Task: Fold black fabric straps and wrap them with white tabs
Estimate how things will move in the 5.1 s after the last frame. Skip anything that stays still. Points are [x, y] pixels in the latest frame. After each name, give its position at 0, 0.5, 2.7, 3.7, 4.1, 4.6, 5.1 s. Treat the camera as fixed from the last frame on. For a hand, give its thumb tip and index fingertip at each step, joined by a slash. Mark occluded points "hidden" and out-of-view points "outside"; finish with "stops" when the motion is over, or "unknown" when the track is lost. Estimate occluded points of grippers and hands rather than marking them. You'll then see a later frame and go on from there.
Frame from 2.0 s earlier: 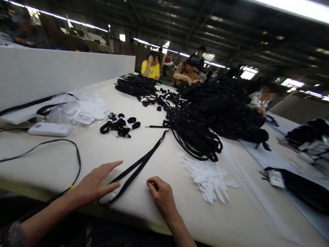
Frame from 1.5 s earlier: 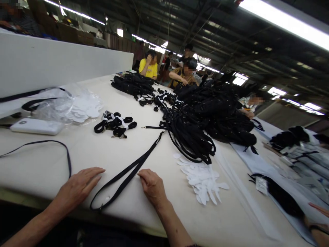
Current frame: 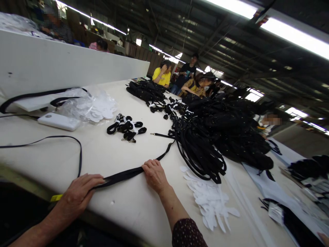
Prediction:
black fabric strap with metal clasps: [126, 174] [122, 176] [133, 196] [140, 166] [120, 170] [151, 166] [139, 163]
left hand: [95, 189]/[103, 181] [98, 193]/[105, 185] [97, 199]/[104, 186] [126, 158]/[122, 161] [141, 150]/[137, 152] [149, 158]/[150, 158] [156, 179]/[160, 164]
right hand: [146, 170]/[143, 170] [127, 180]/[127, 171] [160, 185]/[158, 187] [154, 173]/[152, 176] [131, 175]/[124, 167] [152, 175]/[148, 171] [155, 169]/[155, 167]

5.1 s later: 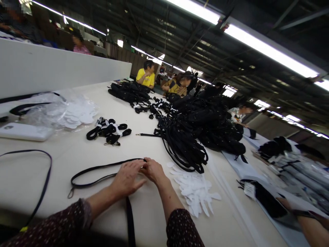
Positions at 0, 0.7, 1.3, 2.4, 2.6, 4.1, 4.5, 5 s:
black fabric strap with metal clasps: [123, 165] [125, 174] [123, 172] [122, 162] [121, 161] [130, 176] stops
left hand: [141, 177]/[145, 162] [100, 182]/[105, 175] [105, 213]/[106, 204] [116, 164]/[118, 165] [116, 164]/[118, 165] [126, 174]/[130, 176] [125, 180]/[129, 178] [125, 175]/[128, 175]
right hand: [141, 168]/[141, 166] [144, 175]/[142, 174] [145, 175]/[143, 173] [140, 174]/[137, 170] [140, 172]/[136, 171] [142, 176]/[141, 176] [142, 177]/[142, 179] [146, 178]/[143, 180]

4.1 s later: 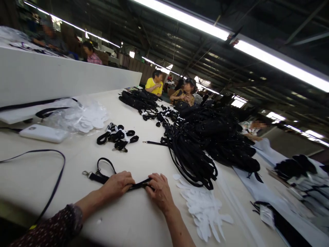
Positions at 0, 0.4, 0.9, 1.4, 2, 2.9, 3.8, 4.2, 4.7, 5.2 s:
black fabric strap with metal clasps: [135, 185] [133, 186] [133, 187] [133, 188] [125, 182] [132, 189] [133, 192] [135, 197] [133, 198] [130, 193]
left hand: [131, 184]/[135, 186] [130, 189]/[134, 187] [130, 185]/[133, 184] [129, 185]/[132, 186] [107, 174]/[111, 174] [127, 185]/[131, 185] [127, 187]/[130, 187] [126, 186]/[129, 187] [127, 186]/[129, 186] [126, 189]/[129, 188]
right hand: [147, 187]/[146, 186] [148, 188]/[147, 190] [151, 190]/[148, 191] [149, 193]/[149, 187] [151, 191]/[148, 190] [150, 193]/[147, 193] [146, 197]/[143, 196] [154, 204]/[144, 195] [145, 206]/[134, 201] [138, 212]/[139, 209]

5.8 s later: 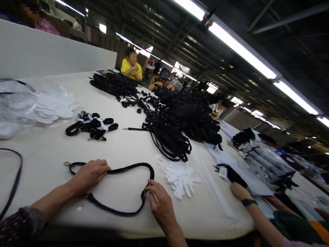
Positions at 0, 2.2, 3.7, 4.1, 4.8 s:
black fabric strap with metal clasps: [126, 180] [117, 168] [124, 206] [129, 205] [130, 206]
left hand: [107, 171]/[111, 173] [127, 195]/[131, 201] [113, 206]/[125, 208] [117, 205]/[127, 208] [119, 206]/[130, 206]
right hand: [150, 195]/[145, 193] [151, 186]/[147, 171] [150, 170]/[153, 163] [146, 171]/[155, 163] [144, 185]/[153, 167]

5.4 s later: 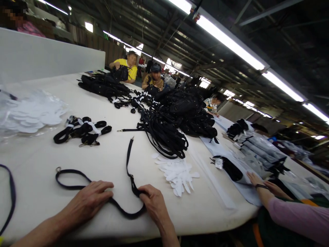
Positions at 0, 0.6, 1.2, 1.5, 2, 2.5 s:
black fabric strap with metal clasps: [119, 206] [117, 192] [112, 190] [108, 187] stops
left hand: [106, 196]/[113, 195] [110, 193]/[114, 196] [101, 191]/[107, 191] [78, 185]/[90, 172] [66, 170]/[76, 166] [75, 175]/[80, 174]
right hand: [144, 195]/[137, 190] [143, 196]/[138, 188] [127, 192]/[122, 192] [132, 191]/[127, 190] [132, 191]/[127, 190] [132, 193]/[130, 191]

